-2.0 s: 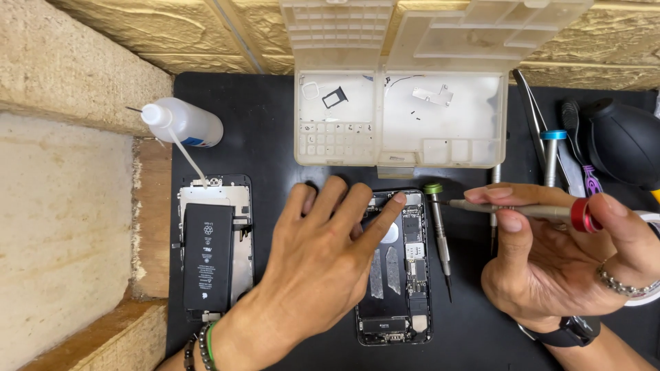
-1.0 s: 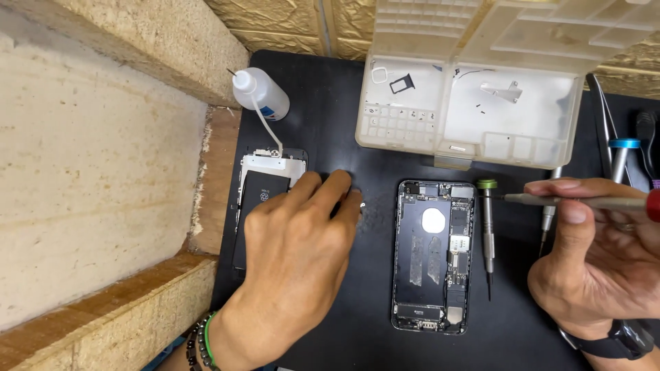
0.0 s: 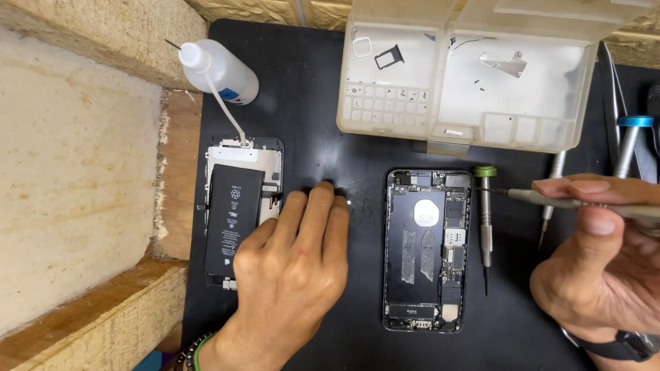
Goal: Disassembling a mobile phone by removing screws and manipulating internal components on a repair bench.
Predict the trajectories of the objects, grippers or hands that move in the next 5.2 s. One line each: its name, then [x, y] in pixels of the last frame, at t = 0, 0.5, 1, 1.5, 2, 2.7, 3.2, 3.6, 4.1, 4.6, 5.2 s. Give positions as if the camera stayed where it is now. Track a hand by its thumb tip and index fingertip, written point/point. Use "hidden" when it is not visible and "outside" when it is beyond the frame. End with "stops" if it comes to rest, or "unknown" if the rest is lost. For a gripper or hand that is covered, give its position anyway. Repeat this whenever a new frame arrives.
silver screwdriver with red cap: [592, 206] [566, 189] [563, 191] [558, 198] [537, 205] [560, 206] [550, 181] [524, 174] [525, 197] [507, 192] [528, 189]
left hand: [308, 196]/[330, 218] [359, 190]/[389, 177] [355, 187]/[390, 176] [353, 203]/[390, 173] [349, 200]/[393, 176] [356, 217]/[390, 183] [353, 210]/[390, 177] [354, 207]/[394, 177] [355, 204]/[395, 176] [355, 211]/[394, 179] [360, 221]/[391, 181]
right hand: [605, 194]/[581, 201] [576, 177]/[564, 181] [568, 183]/[554, 188] [561, 184]/[546, 197] [520, 192]/[515, 201] [600, 207]/[568, 203] [598, 176]/[554, 168] [515, 164]/[496, 161] [514, 194]/[495, 185] [511, 206]/[539, 183] [554, 185]/[537, 178]

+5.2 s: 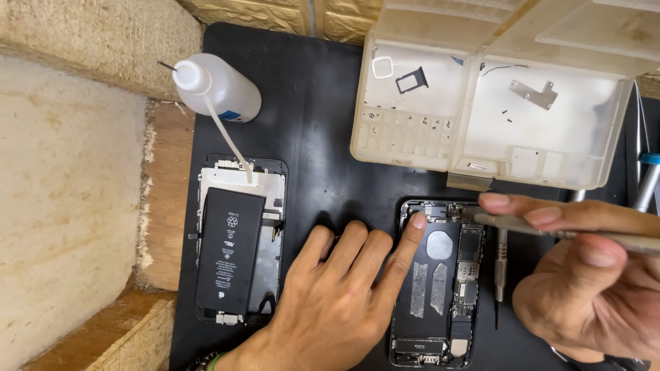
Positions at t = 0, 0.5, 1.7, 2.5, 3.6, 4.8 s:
silver screwdriver with red cap: [572, 234] [557, 223] stops
left hand: [382, 258]/[417, 213] [380, 257]/[423, 213] [391, 263]/[421, 215] [382, 273]/[413, 219] [380, 273]/[422, 207] outside/[425, 222]
right hand: [610, 238]/[578, 220] [584, 215]/[586, 204] [586, 221]/[652, 192] [587, 216]/[657, 203] [578, 213]/outside [571, 211]/[644, 205]

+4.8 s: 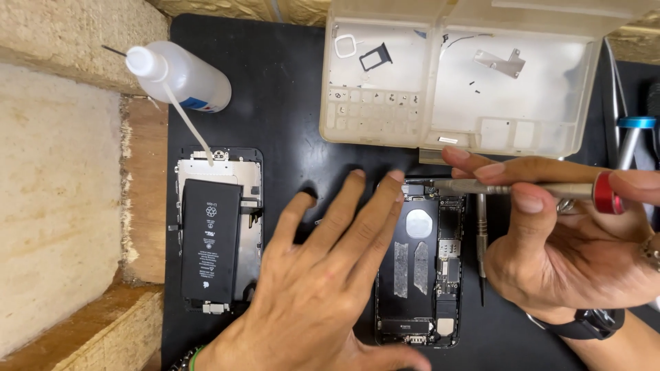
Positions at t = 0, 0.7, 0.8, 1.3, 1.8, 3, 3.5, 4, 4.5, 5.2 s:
silver screwdriver with red cap: [524, 189] [574, 188] [580, 196] [501, 190] [488, 204] [463, 231] [464, 255] [477, 293] [511, 270] [497, 191]
opened black phone chassis: [419, 262] [421, 265] [423, 270] [445, 287] [453, 288] [455, 293] [439, 295] [432, 312] [424, 283] [455, 281]
left hand: [436, 358]/[396, 199] [408, 355]/[400, 197] [414, 368]/[400, 197] [423, 362]/[400, 191] [423, 369]/[399, 193] outside/[396, 198] outside/[397, 201] [439, 359]/[425, 215] outside/[411, 212] outside/[416, 198]
right hand: [534, 175]/[599, 160] [589, 173]/outside [592, 181]/outside [549, 187]/[471, 181] [484, 223]/[486, 187] [514, 280]/[499, 243] [443, 281]/[458, 284] [440, 287]/[485, 334] [488, 275]/[499, 303] [476, 188]/[550, 172]

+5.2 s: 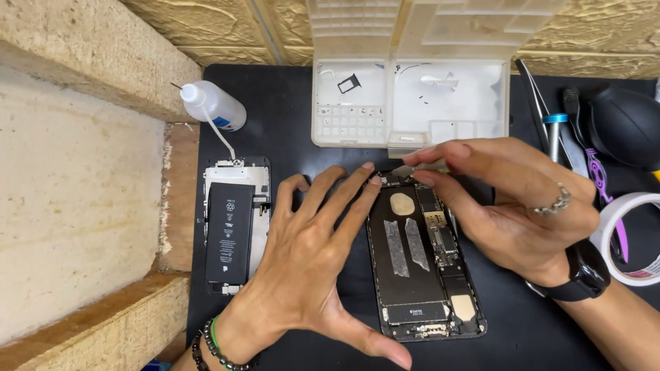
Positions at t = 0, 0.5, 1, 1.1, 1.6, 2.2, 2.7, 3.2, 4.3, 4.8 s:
silver screwdriver with red cap: [428, 168] [480, 133] [487, 131] [484, 135] stops
opened black phone chassis: [420, 253] [402, 244] stops
left hand: [406, 364]/[377, 180] [401, 340]/[376, 189] [371, 199]/[372, 173] [371, 195]/[372, 177] [370, 186]/[372, 175] [367, 174]/[368, 174] [367, 176]/[370, 174] [362, 176]/[369, 175] [360, 175]/[367, 173] [356, 174]/[368, 167]
right hand: [419, 170]/[452, 147] [472, 136]/[528, 90] [487, 131]/[558, 83] [484, 134]/[555, 85] [483, 138]/[548, 86] [482, 140]/[545, 87] stops

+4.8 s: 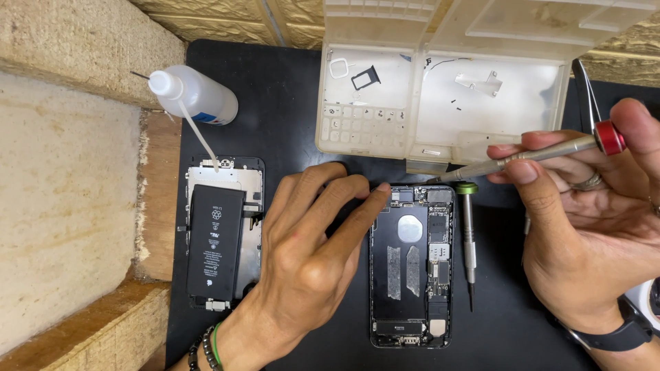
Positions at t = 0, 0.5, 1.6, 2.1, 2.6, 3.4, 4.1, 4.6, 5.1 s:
silver screwdriver with red cap: [528, 158] [511, 175] [526, 157] [530, 158] [533, 162] [536, 179] [413, 221] [411, 225] [406, 230]
left hand: [368, 194]/[383, 188] [399, 214]/[396, 212] [308, 235]/[307, 219] [307, 221]/[310, 226] [309, 213]/[309, 228] [305, 212]/[333, 206] [308, 216]/[331, 208] [372, 245]/[364, 199] [373, 253]/[369, 194]
right hand: [520, 159]/[621, 108] [515, 176]/[610, 111] [541, 152]/[550, 139] [550, 152]/[559, 138] [535, 157]/[549, 155] [541, 181]/[569, 152] [399, 220]/[397, 205] [402, 217]/[394, 203] [432, 208]/[398, 195]

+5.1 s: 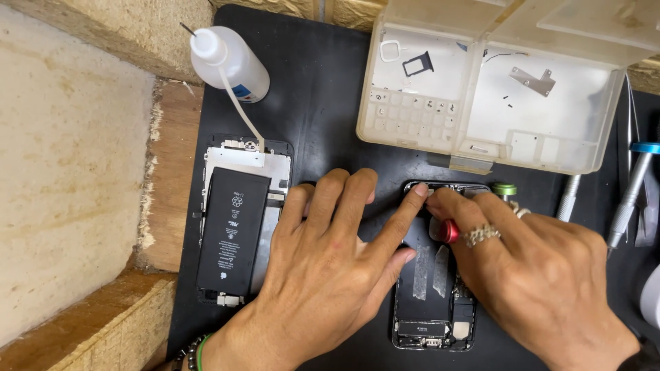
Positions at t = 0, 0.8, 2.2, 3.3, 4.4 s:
silver screwdriver with red cap: [445, 227] [445, 217] [456, 222] [456, 218] [472, 215]
left hand: [412, 249]/[420, 185] [413, 250]/[419, 184] [414, 249]/[424, 184] [389, 188]/[416, 206] [422, 190]/[419, 220]
right hand: [474, 205]/[440, 190] [466, 203]/[442, 182] [446, 205]/[444, 192] [445, 211]/[456, 203] [457, 214]/[460, 198]

